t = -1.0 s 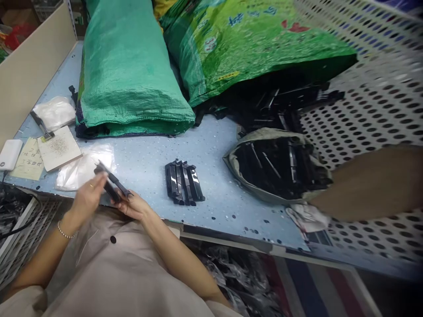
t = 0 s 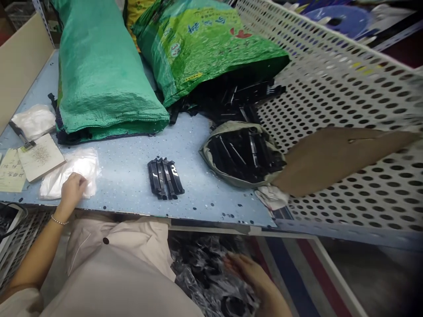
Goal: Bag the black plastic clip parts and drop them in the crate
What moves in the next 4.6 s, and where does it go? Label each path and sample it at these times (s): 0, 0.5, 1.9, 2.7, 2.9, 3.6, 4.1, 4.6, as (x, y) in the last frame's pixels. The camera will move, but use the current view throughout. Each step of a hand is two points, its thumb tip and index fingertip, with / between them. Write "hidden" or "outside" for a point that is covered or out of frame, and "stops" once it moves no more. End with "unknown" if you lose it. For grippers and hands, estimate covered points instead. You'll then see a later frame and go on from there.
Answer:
bunch of black plastic clips: (157, 178) (155, 183) (101, 181) hidden hidden hidden hidden hidden
bunch of black plastic clips: (174, 178) (174, 178) (174, 178) (174, 178) (174, 178) (114, 178) (96, 179) (123, 174)
small clear plastic bag: (81, 172) (78, 176) (94, 176) hidden hidden hidden hidden hidden
left hand: (85, 181)/(85, 183) (79, 180)/(81, 177) (92, 196)/(99, 184) (95, 179)/(89, 174) (89, 179)/(87, 180) (82, 179)/(83, 172) (88, 195)/(97, 183) (86, 173)/(87, 169)
right hand: (222, 246)/(222, 252) (143, 169)/(140, 173) (105, 191)/(103, 190) unknown

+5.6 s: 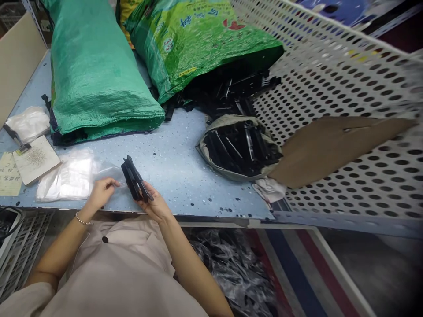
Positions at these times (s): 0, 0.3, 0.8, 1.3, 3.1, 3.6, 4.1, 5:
teal woven sack: (98, 75) (98, 75) (98, 75) (98, 75) (98, 75) (104, 61) (105, 66) (105, 79)
bunch of black plastic clips: (135, 180) (144, 180) (156, 180) (162, 197) hidden hidden hidden hidden
small clear plastic bag: (111, 174) (120, 180) (129, 178) (146, 167) hidden hidden hidden hidden
left hand: (111, 188)/(119, 185) (106, 184)/(118, 180) (121, 181)/(128, 182) (127, 174)/(132, 163) (89, 144)/(81, 124) (83, 79)/(87, 84) (71, 95)/(71, 102) (132, 167)/(135, 165)
right hand: (138, 192)/(139, 181) (147, 191)/(147, 181) (158, 193)/(160, 182) (164, 209)/(162, 199) (155, 158)/(155, 143) (148, 98)/(145, 101) (155, 88)/(154, 94) (150, 185)/(143, 181)

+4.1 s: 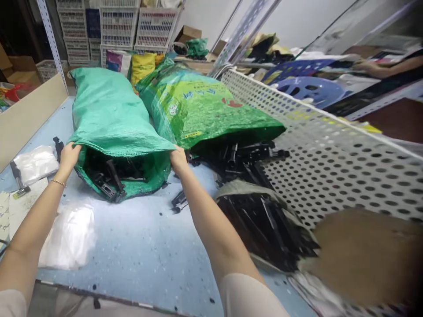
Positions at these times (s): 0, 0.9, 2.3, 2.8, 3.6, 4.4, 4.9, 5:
teal woven sack: (116, 128) (114, 143) stops
bunch of black plastic clips: hidden (136, 285) (123, 308) stops
left hand: (80, 144)/(80, 148) (132, 243)/(136, 234) (114, 223)/(108, 207) (117, 243)/(119, 224) (115, 237)/(123, 255) (109, 239)/(111, 224) (116, 236)/(116, 221) (126, 232)/(121, 211)
right hand: (162, 147)/(161, 152) (151, 274)/(143, 258) (122, 242)/(122, 245) (126, 221)/(126, 221) (126, 243)/(131, 242) (129, 199)/(127, 198) (149, 206)/(149, 200) (141, 228)/(140, 221)

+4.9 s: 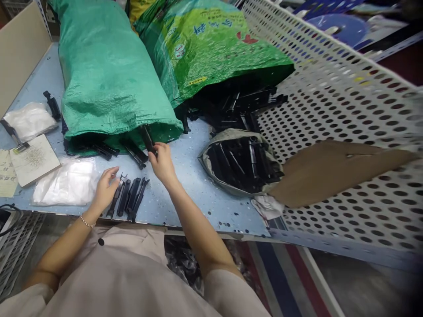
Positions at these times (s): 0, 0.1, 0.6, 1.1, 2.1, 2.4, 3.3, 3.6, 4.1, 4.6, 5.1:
bunch of black plastic clips: hidden hidden hidden hidden hidden hidden (111, 177) (110, 178) (93, 186) (119, 182) (112, 179)
left hand: (120, 178)/(119, 168) (130, 171)/(124, 158) (132, 180)/(127, 166) (117, 171)/(111, 155) (118, 172)/(114, 158) (104, 167)/(103, 157) (115, 170)/(113, 160) (111, 174)/(105, 159) (96, 178)/(92, 171) (114, 174)/(116, 168) (85, 188)/(85, 191)
right hand: (149, 153)/(149, 148) (143, 169)/(142, 164) (129, 166)/(128, 166) (122, 195)/(123, 200) (129, 169)/(125, 177) (109, 199)/(114, 199) (125, 173)/(124, 173) (121, 168)/(121, 178) (131, 152)/(131, 151) (125, 183)/(129, 172) (114, 188)/(109, 189)

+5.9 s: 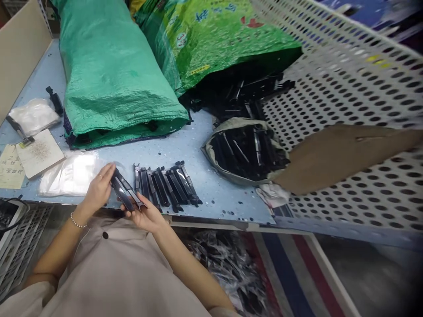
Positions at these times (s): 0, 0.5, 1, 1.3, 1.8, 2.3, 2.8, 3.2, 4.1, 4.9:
bunch of black plastic clips: (127, 190) (226, 203) hidden hidden hidden hidden hidden hidden hidden hidden
bunch of black plastic clips: (160, 188) (160, 188) (160, 188) (163, 190) (122, 178) (92, 161) (103, 165) (104, 178) hidden hidden
bunch of black plastic clips: (142, 183) (142, 183) (142, 183) (142, 183) (142, 183) (142, 183) (142, 183) (142, 183) (142, 183) (100, 185)
small clear plastic bag: (118, 176) (222, 195) hidden hidden hidden hidden hidden hidden hidden hidden
small clear plastic bag: hidden hidden (82, 169) (81, 172) (81, 174) (77, 175) (82, 175) (101, 173) hidden hidden
left hand: (108, 182)/(117, 166) (139, 218)/(159, 212) (92, 176)/(89, 175) (85, 172)/(79, 175) (85, 176)/(75, 173) (81, 180)/(70, 180) (71, 179)/(78, 172) (100, 200)/(108, 187) (91, 174)/(90, 175) (83, 177)/(90, 166)
right hand: (135, 192)/(126, 200) (232, 219)/(218, 215) unknown

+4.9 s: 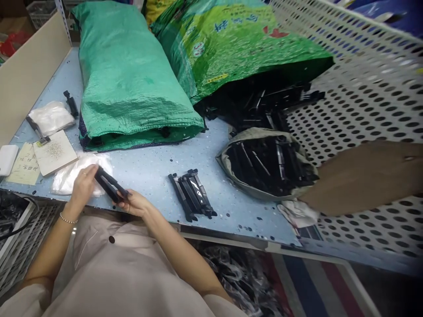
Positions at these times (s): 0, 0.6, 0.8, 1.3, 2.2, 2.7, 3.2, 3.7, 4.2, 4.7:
bunch of black plastic clips: (200, 194) (200, 194) (200, 194) (200, 194) (200, 194) (200, 194) (200, 194) (200, 194) (200, 194) (183, 180)
bunch of black plastic clips: (111, 186) (192, 211) (226, 231) hidden hidden hidden hidden hidden hidden hidden
bunch of black plastic clips: (183, 196) (183, 196) (183, 196) (183, 196) (115, 187) (151, 200) (199, 210) (235, 250) hidden hidden
small clear plastic bag: (98, 171) (185, 187) (218, 217) hidden hidden hidden hidden hidden hidden hidden
small clear plastic bag: hidden hidden hidden (94, 170) (95, 170) (128, 174) (195, 216) (229, 246) hidden hidden
left hand: (95, 177)/(102, 166) (164, 213)/(179, 207) (178, 238)/(205, 244) (104, 177)/(100, 175) (95, 175)/(100, 166) (123, 195)/(134, 186) (161, 227)/(180, 222) (161, 234)/(186, 233) (104, 178)/(97, 173) (96, 173)/(95, 174)
right hand: (115, 192)/(117, 194) (186, 217)/(187, 194) (232, 248)/(233, 235) unknown

